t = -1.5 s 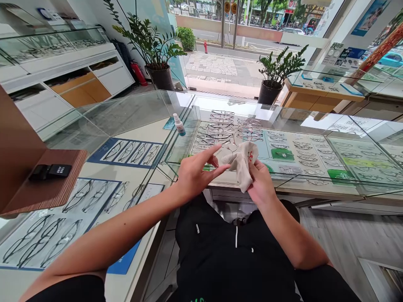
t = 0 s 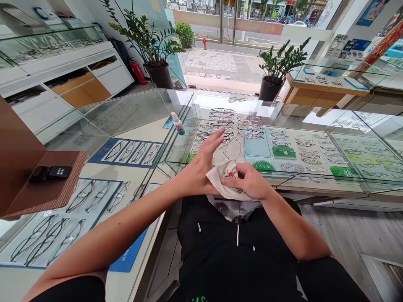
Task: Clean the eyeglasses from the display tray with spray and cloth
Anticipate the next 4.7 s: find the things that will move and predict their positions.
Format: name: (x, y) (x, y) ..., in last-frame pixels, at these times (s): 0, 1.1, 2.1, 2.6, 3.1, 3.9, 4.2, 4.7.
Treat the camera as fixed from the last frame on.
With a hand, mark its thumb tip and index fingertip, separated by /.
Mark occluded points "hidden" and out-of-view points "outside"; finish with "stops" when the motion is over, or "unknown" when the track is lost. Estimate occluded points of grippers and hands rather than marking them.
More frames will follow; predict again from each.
beige cleaning cloth with red print: (225, 180) (227, 179) (227, 178) (232, 175) (236, 174) (228, 178) (232, 172) (230, 174)
left hand: (233, 196)/(228, 139) (228, 196)/(227, 139) (229, 194)/(229, 137) (227, 182)/(223, 132) (225, 179)/(222, 132) (232, 184)/(230, 140) (228, 179)/(229, 140) (230, 182)/(229, 141)
right hand: (221, 183)/(223, 181) (224, 183)/(225, 184) (224, 185)/(224, 181) (229, 182)/(228, 175) (232, 179)/(230, 175) (221, 180)/(224, 174) (227, 170)/(227, 166) (224, 172)/(225, 169)

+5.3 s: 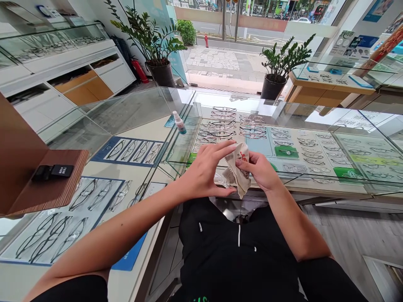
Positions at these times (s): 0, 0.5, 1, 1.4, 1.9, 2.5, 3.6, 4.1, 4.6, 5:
thin metal-framed eyeglasses: (233, 165) (233, 165) (233, 165) (233, 167) (233, 167) (233, 168) (227, 157) (223, 151) (224, 153) (225, 155)
beige cleaning cloth with red print: (237, 169) (237, 168) (235, 170) (234, 170) (233, 170) (233, 170) (233, 164) (227, 170) (226, 172) (229, 168)
left hand: (237, 189)/(239, 148) (236, 189)/(240, 149) (236, 190)/(240, 151) (236, 191)/(241, 152) (236, 192)/(241, 153) (236, 192)/(241, 153) (232, 177)/(229, 139) (233, 174)/(222, 131) (234, 174)/(227, 136) (236, 178)/(230, 140)
right hand: (235, 163)/(234, 160) (234, 164)/(234, 159) (232, 161)/(233, 161) (231, 162)/(233, 162) (229, 164)/(230, 163) (230, 159)/(230, 160) (231, 159)/(230, 159) (222, 170)/(224, 170) (221, 173)/(225, 171) (225, 166)/(225, 167)

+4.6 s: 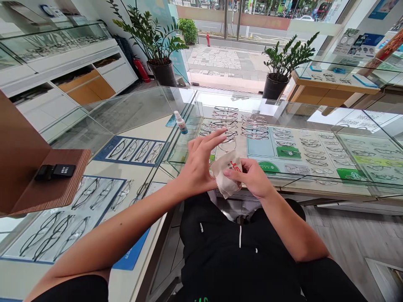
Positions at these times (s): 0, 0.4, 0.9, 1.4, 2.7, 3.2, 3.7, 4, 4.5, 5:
thin metal-framed eyeglasses: (225, 154) (227, 156) (226, 154) (228, 159) (222, 152) (232, 164) (231, 164) (226, 157) (222, 153) (223, 153)
beige cleaning cloth with red print: (227, 174) (230, 170) (231, 172) (231, 170) (232, 170) (236, 173) (231, 175) (226, 178) (227, 173) (234, 168)
left hand: (236, 176)/(229, 137) (237, 180)/(232, 142) (237, 179)/(228, 138) (236, 180)/(233, 144) (236, 178)/(220, 131) (238, 187)/(237, 149) (237, 181)/(236, 149) (233, 175)/(230, 144) (235, 175)/(223, 137) (237, 179)/(224, 137)
right hand: (223, 175)/(226, 173) (226, 168)/(226, 168) (227, 168)/(227, 169) (228, 167)/(228, 167) (231, 167)/(230, 167) (233, 164)/(233, 166) (229, 168)/(229, 169) (225, 177)/(226, 172) (225, 173)/(226, 169) (231, 164)/(233, 167)

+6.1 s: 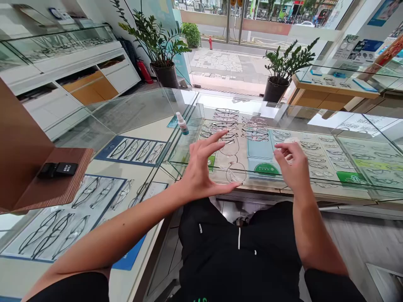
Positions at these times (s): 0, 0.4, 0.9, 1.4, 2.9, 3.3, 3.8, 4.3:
thin metal-framed eyeglasses: (232, 159) (225, 154) (235, 148) (235, 121) (175, 25) (185, 39) (183, 42) (179, 49)
left hand: (240, 188)/(226, 145) (240, 182)/(214, 136) (218, 154)/(206, 130) (189, 110)/(190, 111) (130, 37)/(132, 35) (138, 41)/(143, 47) (135, 39)/(140, 44) (134, 43)/(139, 40)
right hand: (276, 152)/(275, 149) (234, 185)/(236, 191) (255, 167)/(250, 173) (268, 136)/(258, 145) (215, 46)/(215, 58) (222, 48)/(221, 40) (219, 46)/(220, 57) (215, 55)/(216, 63)

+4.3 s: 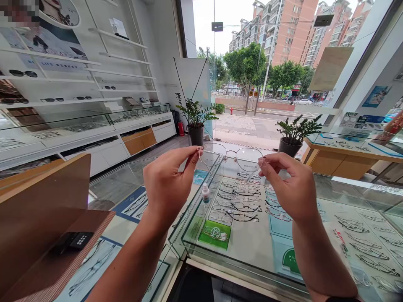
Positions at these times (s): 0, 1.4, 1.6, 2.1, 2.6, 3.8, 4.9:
thin metal-framed eyeglasses: (231, 157) (240, 158) (241, 159) (238, 158) (235, 159) (225, 168) (234, 159)
left hand: (200, 155)/(203, 150) (204, 159)/(211, 154) (204, 159)/(211, 153) (205, 156)/(210, 153) (203, 155)/(208, 150) (203, 154)/(208, 150) (205, 155)/(211, 152)
right hand: (261, 163)/(259, 165) (273, 158)/(260, 157) (272, 158)/(260, 157) (274, 160)/(263, 158) (271, 162)/(262, 160) (261, 165)/(251, 177) (266, 155)/(260, 171)

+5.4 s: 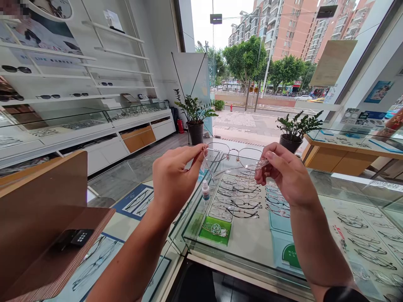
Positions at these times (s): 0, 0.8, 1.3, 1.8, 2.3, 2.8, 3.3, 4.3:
left hand: (205, 152)/(209, 149) (204, 157)/(214, 150) (205, 157)/(212, 149) (212, 157)/(214, 151) (208, 150)/(206, 147) (202, 147)/(202, 140) (215, 153)/(219, 146) (225, 154)/(227, 152)
right hand: (264, 152)/(264, 160) (268, 152)/(268, 152) (270, 152)/(267, 154) (271, 152)/(268, 154) (262, 156)/(260, 158) (258, 157)/(257, 158) (258, 156)/(257, 158) (249, 157)/(250, 160)

